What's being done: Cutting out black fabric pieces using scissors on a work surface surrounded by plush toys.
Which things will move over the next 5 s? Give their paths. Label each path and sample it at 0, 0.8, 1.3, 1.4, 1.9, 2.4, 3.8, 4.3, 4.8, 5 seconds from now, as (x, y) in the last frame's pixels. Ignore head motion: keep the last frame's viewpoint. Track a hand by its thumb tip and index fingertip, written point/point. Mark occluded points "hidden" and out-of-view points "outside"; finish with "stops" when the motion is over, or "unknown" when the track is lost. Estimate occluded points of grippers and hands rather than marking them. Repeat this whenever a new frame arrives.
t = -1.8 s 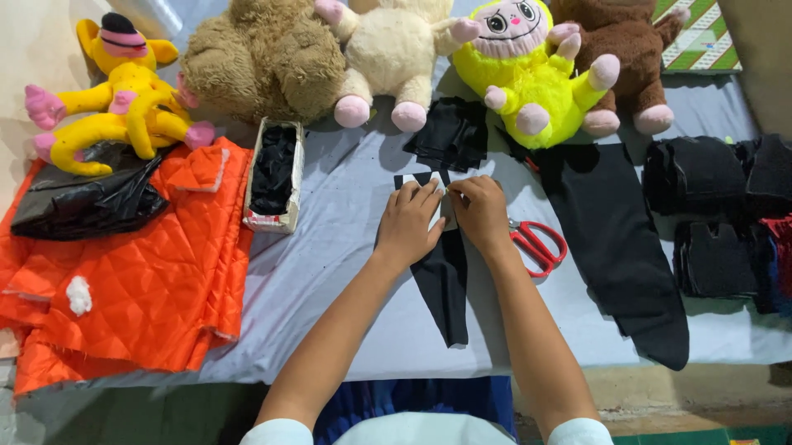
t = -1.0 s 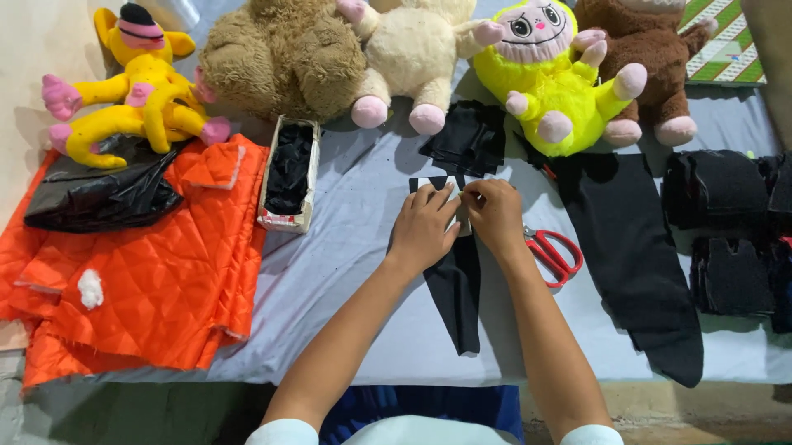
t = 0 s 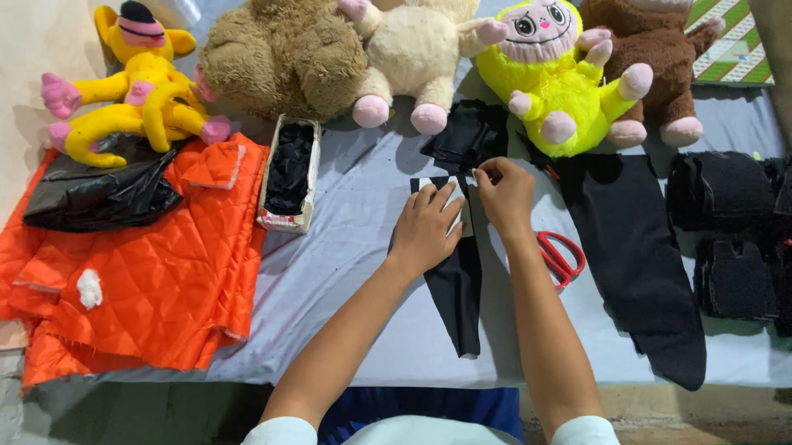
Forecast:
small yellow tailor's chalk: (474, 172) (457, 171) (459, 177) (458, 176) (479, 202) (473, 218) (488, 227) hidden hidden hidden
left hand: (458, 225)/(460, 202) (447, 233)/(457, 205) (452, 229)/(458, 206) (449, 232)/(457, 206) (462, 223)/(461, 201) (464, 223)/(461, 201) (444, 210)/(457, 202) (420, 228)/(456, 204) stops
right hand: (479, 171)/(478, 168) (459, 167)/(459, 165) (463, 173)/(459, 169) (461, 173)/(458, 169) (483, 199)/(479, 197) (468, 209)/(475, 211) (493, 233)/(490, 225) (430, 244)/(426, 242) (435, 239)/(432, 238) (457, 239)/(453, 239)

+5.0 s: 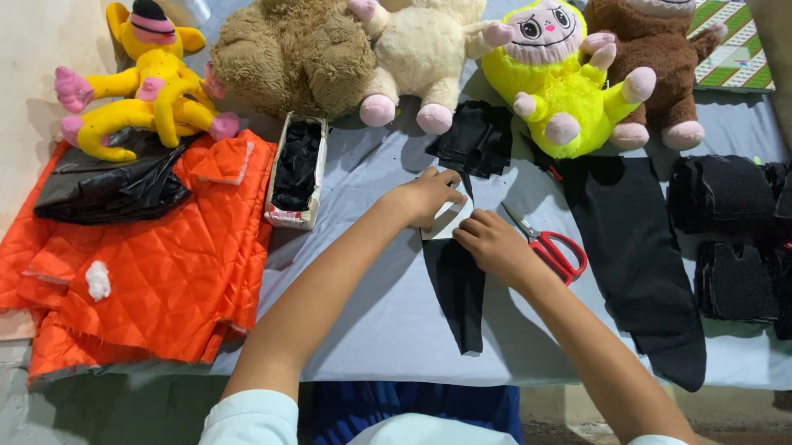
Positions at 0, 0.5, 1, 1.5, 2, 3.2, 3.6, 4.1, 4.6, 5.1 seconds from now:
white paper pattern template: (449, 216) (452, 216) (448, 216) (453, 210) (452, 219) (426, 219) (425, 230) stops
left hand: (421, 231)/(457, 203) (420, 230)/(458, 204) (420, 232)/(457, 203) (423, 226)/(456, 204) (422, 226)/(457, 204) (467, 227)/(462, 238) (468, 230)/(464, 236) (467, 233)/(463, 232) (464, 235)/(461, 229) (464, 238)/(461, 226)
right hand: (460, 237)/(456, 237) (499, 234)/(494, 235) (455, 236)/(452, 237) (423, 241)/(419, 242) (487, 258)/(467, 250) (434, 201)/(423, 196) (423, 205)/(418, 206) (427, 201)/(425, 200) (423, 199)/(421, 198) (427, 201)/(424, 208)

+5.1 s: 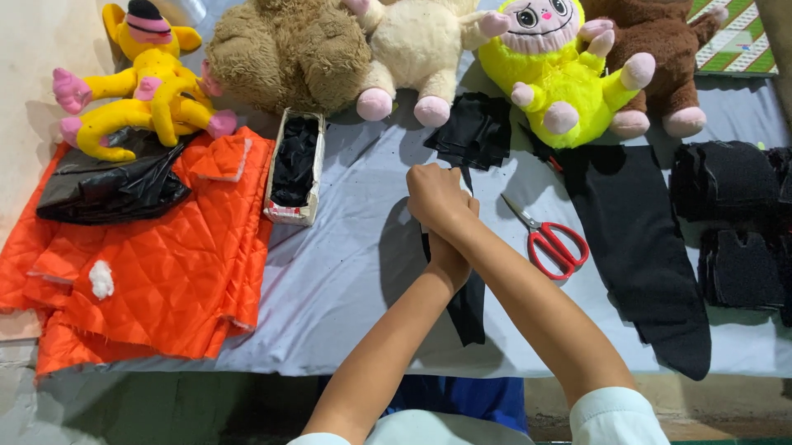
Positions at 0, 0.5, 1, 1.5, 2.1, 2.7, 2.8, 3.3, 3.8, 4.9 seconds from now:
left hand: (463, 232)/(460, 221) (463, 233)/(460, 216) (462, 225)/(459, 207) (462, 226)/(462, 203) (464, 230)/(463, 205) (464, 231)/(462, 206) (464, 230)/(466, 200) stops
right hand: (425, 197)/(422, 203) (423, 182)/(419, 187) (422, 198)/(418, 198) (419, 176)/(417, 178) (415, 187)/(412, 184) (421, 168)/(422, 181) (421, 163)/(424, 178) (417, 166)/(425, 181) (407, 170)/(423, 190) (420, 164)/(428, 170)

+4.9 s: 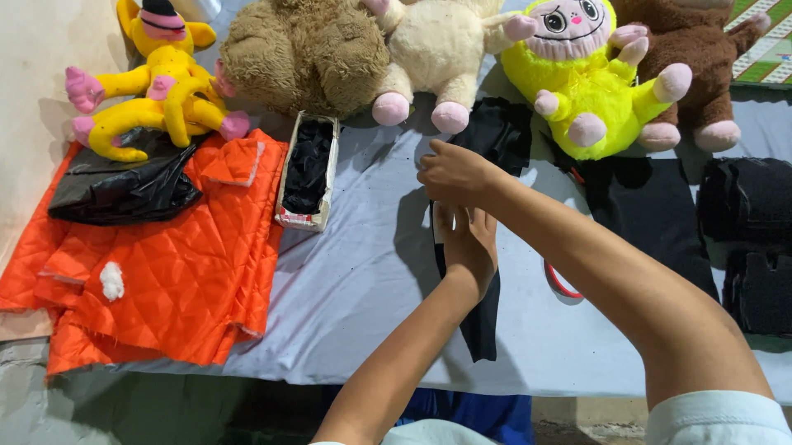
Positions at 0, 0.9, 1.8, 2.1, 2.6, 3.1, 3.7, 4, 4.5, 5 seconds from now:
white paper pattern template: (444, 221) (460, 202) (469, 221) stops
small yellow tailor's chalk: hidden (484, 183) (456, 185) (451, 182) (451, 182) stops
left hand: (486, 240)/(487, 205) (480, 240)/(476, 215) (447, 228)/(452, 199) (438, 228)/(452, 203) (440, 231)/(451, 205) (440, 226)/(452, 205) (441, 228)/(452, 205) (447, 226)/(453, 205) (444, 230)/(452, 205) (440, 231)/(454, 203)
right hand: (439, 170)/(446, 176) (490, 185)/(485, 198) (467, 195)/(462, 190) (458, 184)/(459, 184) (458, 179)/(460, 182) (464, 183)/(457, 179) (461, 176)/(460, 179) (467, 177)/(461, 179) (469, 183)/(456, 174) (479, 188)/(466, 186)

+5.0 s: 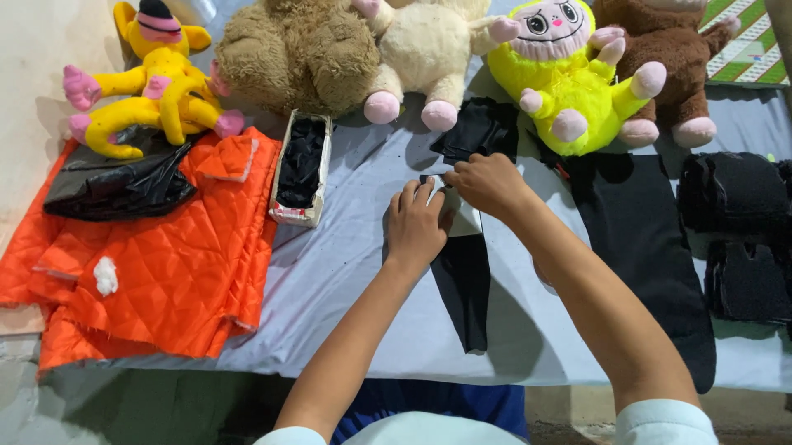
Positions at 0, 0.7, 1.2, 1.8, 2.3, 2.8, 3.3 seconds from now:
white paper pattern template: (457, 214) (455, 212) (455, 209) (418, 196) (397, 188) (380, 186) (387, 185)
small yellow tailor's chalk: (445, 178) hidden hidden (493, 166) (488, 171) (452, 191) hidden
left hand: (429, 225)/(442, 197) (437, 223)/(441, 201) (441, 218)/(441, 194) (403, 197)/(411, 180) (407, 191)/(414, 176) (445, 199)/(453, 192) (379, 183)/(382, 172)
right hand: (466, 183)/(454, 182) (470, 171)/(461, 170) (467, 168)/(463, 164) (497, 168)/(491, 176) (491, 173)/(487, 178) (458, 197)/(447, 197) (537, 193)/(538, 193)

